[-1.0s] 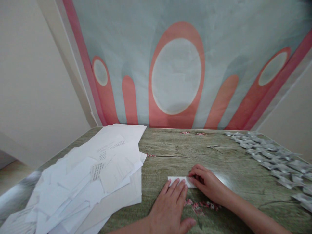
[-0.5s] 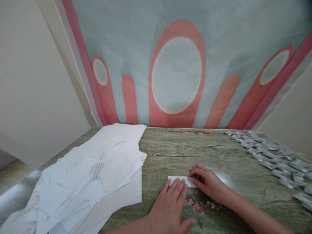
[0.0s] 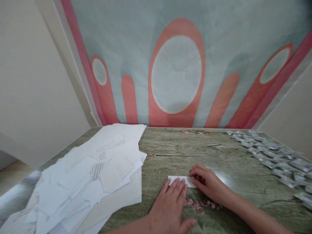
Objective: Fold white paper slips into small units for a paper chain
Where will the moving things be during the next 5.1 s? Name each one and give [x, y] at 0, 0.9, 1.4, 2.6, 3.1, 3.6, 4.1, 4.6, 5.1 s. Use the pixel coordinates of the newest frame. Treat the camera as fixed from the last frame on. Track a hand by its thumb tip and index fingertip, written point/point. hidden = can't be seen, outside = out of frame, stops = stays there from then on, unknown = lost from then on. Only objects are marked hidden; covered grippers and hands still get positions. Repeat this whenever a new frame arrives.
small folded white paper slip: [183, 181] [180, 176] stops
right hand: [192, 178]/[191, 180] [192, 183]/[186, 175] [192, 180]/[188, 172] [190, 181]/[188, 174] [190, 181]/[188, 175] [191, 185]/[181, 178] [191, 184]/[181, 177] [191, 185]/[182, 180] [192, 185]/[186, 170]

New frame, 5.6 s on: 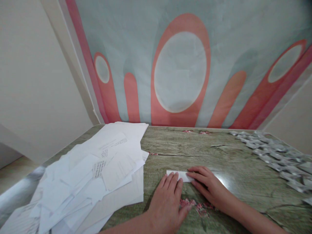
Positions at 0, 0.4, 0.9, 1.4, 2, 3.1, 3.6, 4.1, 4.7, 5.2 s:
small folded white paper slip: [181, 176] [181, 176] [181, 176] [180, 175] [181, 174] [181, 175] [179, 175] [178, 177] [180, 181] [185, 185]
left hand: [193, 210]/[185, 182] [193, 209]/[185, 182] [194, 209]/[185, 182] [195, 208]/[186, 181] [195, 205]/[183, 181] [194, 206]/[185, 181] [179, 194]/[169, 178] [177, 186]/[172, 173] [177, 189]/[174, 179] [191, 214]/[188, 186]
right hand: [194, 182]/[186, 175] [193, 181]/[185, 174] [193, 184]/[185, 177] [192, 190]/[183, 181] [189, 193]/[182, 181] [191, 188]/[185, 183] [191, 188]/[184, 183] [193, 188]/[185, 184] [194, 186]/[185, 176] [195, 188]/[184, 182]

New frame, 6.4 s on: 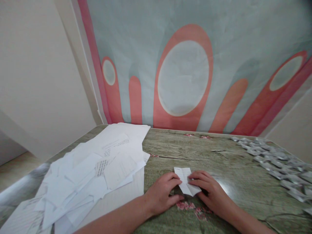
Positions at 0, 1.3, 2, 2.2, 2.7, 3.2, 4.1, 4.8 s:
small folded white paper slip: [186, 181] [184, 178] [184, 178] [184, 178] [184, 181] [184, 184] [182, 176] [182, 175]
left hand: [183, 202]/[185, 184] [197, 217]/[191, 187] [195, 219]/[189, 187] [194, 219]/[189, 188] [187, 203]/[188, 191] [182, 193]/[184, 188] [179, 186]/[182, 181] [178, 192]/[183, 181]
right hand: [200, 191]/[188, 185] [191, 178]/[194, 185] [192, 180]/[188, 176] [191, 180]/[186, 175] [191, 183]/[186, 177] [191, 186]/[185, 180] [188, 176]/[184, 172] [189, 176]/[185, 172]

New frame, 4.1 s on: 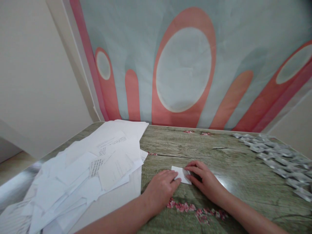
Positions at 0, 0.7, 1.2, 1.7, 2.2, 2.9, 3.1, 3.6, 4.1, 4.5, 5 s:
small folded white paper slip: [181, 175] [182, 175] [180, 167] stops
left hand: [178, 186]/[182, 181] [177, 192]/[182, 180] [177, 183]/[182, 174] [179, 185]/[181, 173] [181, 184]/[182, 173] [183, 187]/[182, 173] [184, 187]/[183, 174] [179, 182]/[175, 171] [176, 180]/[174, 172] [175, 180]/[176, 178] [178, 178]/[177, 179]
right hand: [188, 176]/[184, 171] [189, 175]/[184, 171] [190, 181]/[179, 174] [194, 183]/[178, 174] [195, 183]/[184, 178] [193, 182]/[182, 175] [192, 183]/[181, 176] [193, 182]/[182, 176] [194, 182]/[184, 179] [192, 181]/[183, 178] [188, 183]/[181, 180]

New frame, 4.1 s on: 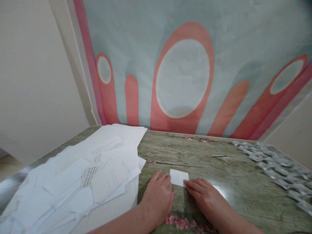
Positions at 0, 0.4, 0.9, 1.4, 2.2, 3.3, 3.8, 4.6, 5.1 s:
left hand: [176, 191]/[174, 183] [175, 191]/[176, 188] [177, 189]/[177, 190] [176, 186]/[175, 187] [178, 191]/[176, 189] [183, 200]/[181, 187] [185, 200]/[182, 186] [185, 201]/[180, 191] [184, 201]/[182, 186]
right hand: [194, 193]/[184, 189] [193, 192]/[183, 189] [189, 195]/[181, 191] [190, 187]/[183, 188] [186, 181]/[186, 186] [186, 179]/[186, 183] [186, 179]/[186, 183] [186, 179]/[187, 183] [187, 180]/[185, 179]

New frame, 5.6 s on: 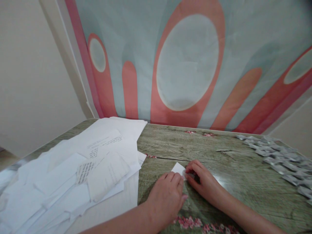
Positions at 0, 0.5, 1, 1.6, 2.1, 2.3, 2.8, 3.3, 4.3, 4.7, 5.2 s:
left hand: [188, 198]/[185, 181] [188, 197]/[185, 180] [188, 197]/[184, 182] [188, 194]/[183, 178] [182, 190]/[179, 181] [174, 179]/[178, 174] [173, 179]/[180, 172] [172, 178]/[178, 172] [177, 181]/[179, 179] [179, 184]/[181, 183] [188, 196]/[183, 178]
right hand: [189, 175]/[186, 175] [188, 176]/[186, 170] [193, 176]/[191, 164] [189, 186]/[182, 182] [191, 185]/[183, 180] [192, 185]/[183, 180] [190, 193]/[180, 181] [190, 193]/[181, 181] [195, 185]/[180, 178] [198, 185]/[179, 177] [197, 186]/[181, 176]

